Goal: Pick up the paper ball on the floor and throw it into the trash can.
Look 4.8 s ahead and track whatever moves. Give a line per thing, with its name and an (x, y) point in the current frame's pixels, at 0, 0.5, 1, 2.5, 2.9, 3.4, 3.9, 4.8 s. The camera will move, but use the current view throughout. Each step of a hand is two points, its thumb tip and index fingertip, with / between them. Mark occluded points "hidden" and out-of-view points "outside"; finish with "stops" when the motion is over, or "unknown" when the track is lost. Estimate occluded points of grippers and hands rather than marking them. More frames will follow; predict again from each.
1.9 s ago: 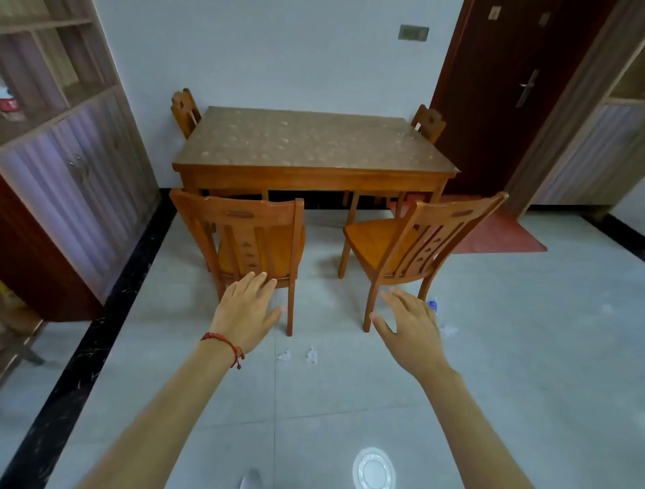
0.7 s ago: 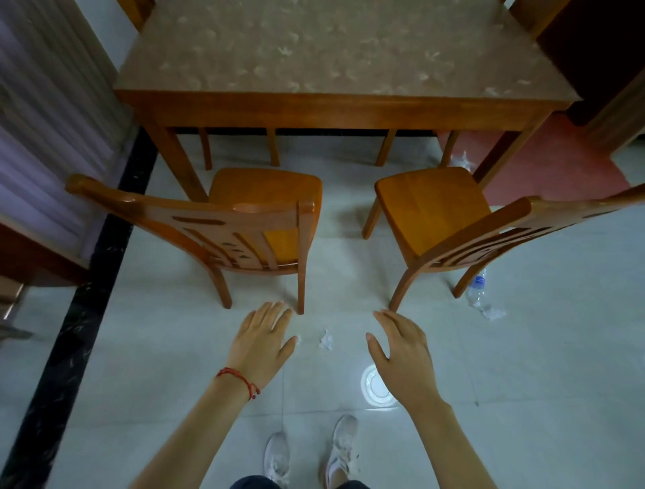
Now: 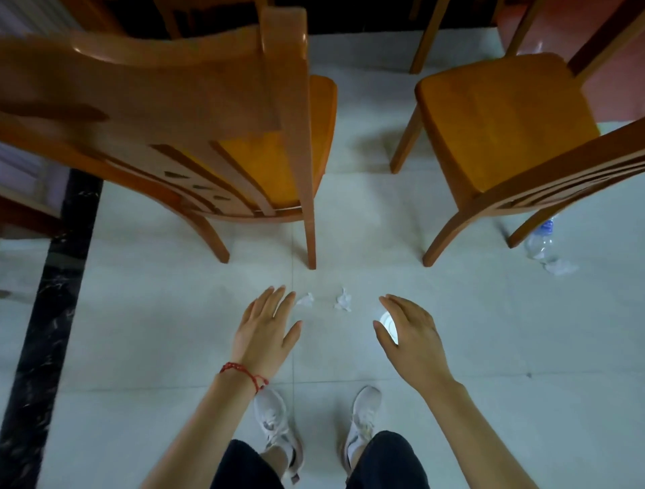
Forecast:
small white paper ball: (306, 299) (306, 299) (306, 299) (305, 304) (308, 301) (313, 306) (309, 302) (113, 266)
crumpled white paper ball: (343, 299) (343, 299) (343, 299) (339, 302) (339, 299) (352, 307) (373, 305) (339, 235)
left hand: (299, 318)/(290, 299) (309, 305)/(302, 289) (307, 300)/(301, 289) (309, 305)/(308, 310) (312, 301)/(312, 304) (317, 306)/(316, 308) (316, 304)/(318, 308) (127, 264)/(102, 280)
right hand: (376, 323)/(383, 303) (359, 301)/(361, 289) (348, 299)/(348, 289) (337, 305)/(337, 293) (335, 298)/(336, 293) (347, 301)/(351, 295) (367, 296)/(371, 289) (315, 209)/(324, 198)

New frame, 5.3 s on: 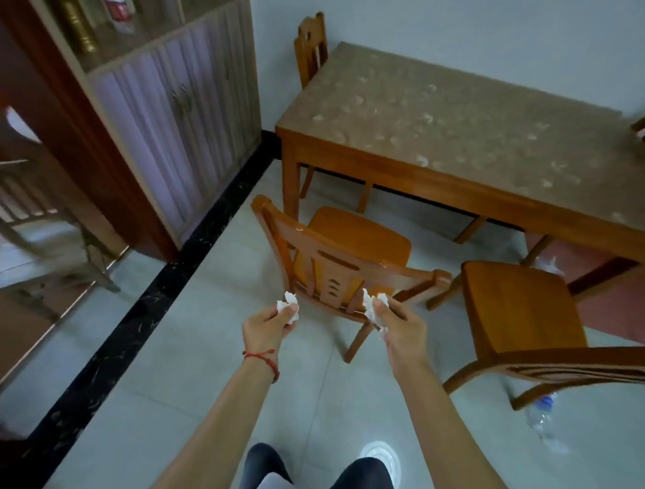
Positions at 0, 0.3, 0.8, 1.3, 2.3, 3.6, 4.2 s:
small white paper ball: (288, 307) (246, 308) (178, 381) outside outside outside outside
crumpled white paper ball: (375, 309) (325, 292) (248, 310) (125, 475) outside outside outside
left hand: (296, 305)/(294, 307) (250, 304)/(247, 305) (179, 374)/(174, 378) outside outside outside outside
right hand: (370, 299)/(376, 297) (320, 283)/(322, 280) (236, 307)/(236, 300) outside/(101, 478) outside outside outside

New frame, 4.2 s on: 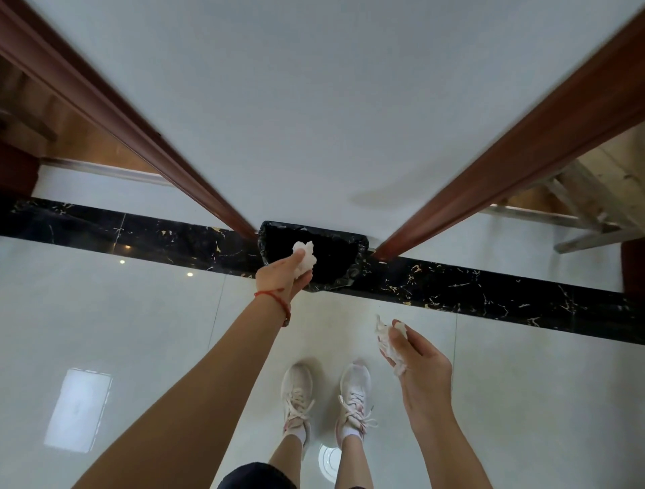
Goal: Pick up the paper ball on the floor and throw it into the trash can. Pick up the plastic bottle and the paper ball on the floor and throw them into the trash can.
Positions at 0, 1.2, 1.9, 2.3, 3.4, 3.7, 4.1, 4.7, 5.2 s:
crumpled white paper ball: (391, 343) (324, 250) (334, 263) (334, 263) hidden hidden hidden hidden hidden
left hand: (303, 251)/(302, 259) (275, 310)/(264, 291) (279, 307)/(264, 274) (301, 324)/(276, 267) (604, 476)/(502, 333) outside unknown
right hand: (388, 330)/(389, 321) (327, 250)/(326, 253) (353, 300)/(369, 278) (418, 312)/(430, 278) outside outside unknown

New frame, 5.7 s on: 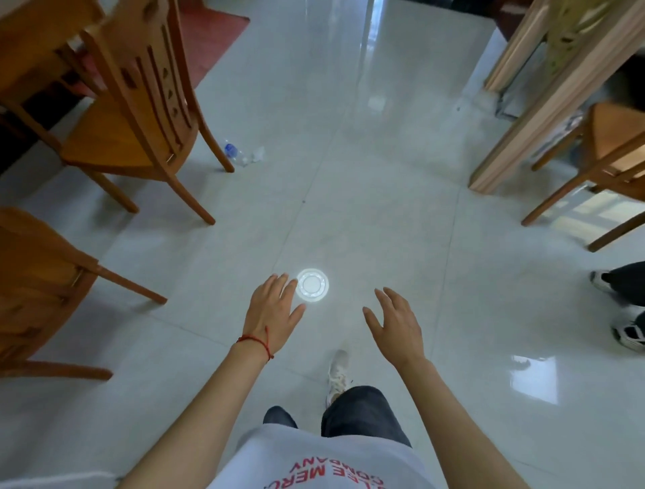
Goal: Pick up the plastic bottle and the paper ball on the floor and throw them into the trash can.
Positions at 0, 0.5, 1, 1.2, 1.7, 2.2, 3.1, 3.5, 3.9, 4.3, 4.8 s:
left hand: (300, 307)/(288, 298) (354, 198)/(341, 192) (369, 109)/(356, 113) (375, 90)/(362, 99) (390, 47)/(373, 54) (330, 37)/(315, 37) (249, 18)/(236, 22) (235, 29)/(223, 31) (235, 66)/(224, 67) (240, 108)/(231, 110) (239, 143)/(234, 146)
right hand: (366, 308)/(378, 288) (412, 202)/(421, 193) (419, 122)/(427, 119) (423, 102)/(430, 100) (431, 50)/(433, 48) (366, 16)/(363, 16) outside/(268, 1) (257, 14)/(254, 16) (255, 57)/(253, 58) (258, 100)/(256, 99) (257, 133)/(255, 137)

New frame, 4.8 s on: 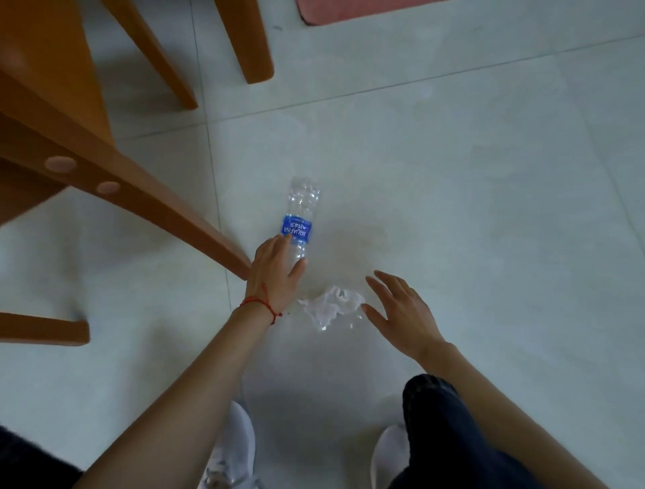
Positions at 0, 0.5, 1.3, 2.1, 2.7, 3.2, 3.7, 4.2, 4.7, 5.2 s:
clear plastic bottle with blue label: (297, 227) (292, 234) (280, 247) (341, 230) (412, 122) hidden hidden hidden hidden hidden
crumpled white tissue wad: (332, 305) (332, 305) (330, 294) (425, 267) outside hidden hidden hidden hidden hidden
left hand: (305, 259)/(292, 245) (306, 249)/(294, 260) (293, 266)/(290, 266) (363, 254)/(355, 253) unknown
right hand: (363, 302)/(369, 275) (344, 299)/(350, 278) (342, 293)/(340, 283) (417, 268)/(419, 279) outside unknown

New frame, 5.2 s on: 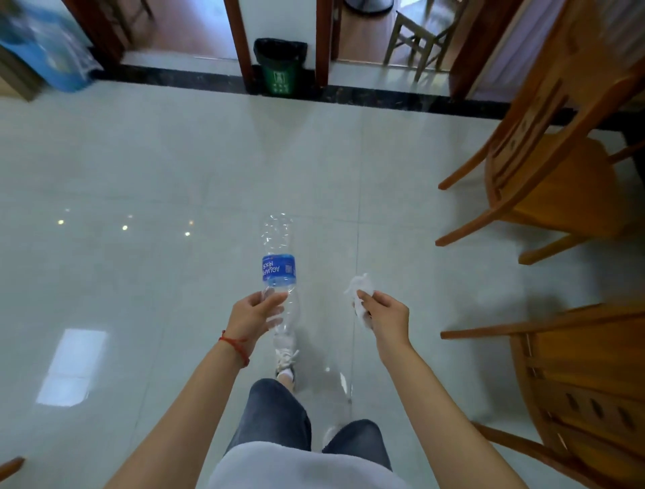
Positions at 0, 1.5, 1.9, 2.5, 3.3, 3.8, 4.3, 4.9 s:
clear plastic bottle with blue label: (279, 276) outside outside outside outside outside outside outside
crumpled white tissue wad: (361, 296) (278, 18) outside outside outside outside (299, 4) (288, 14)
left hand: (284, 293)/(281, 292) (225, 14)/(222, 14) outside outside outside (271, 2)/(270, 12) (276, 6)/(276, 19) (265, 2)/(261, 8)
right hand: (354, 293)/(361, 300) (273, 21)/(274, 19) outside outside outside outside (297, 3)/(296, 7) (286, 13)/(287, 19)

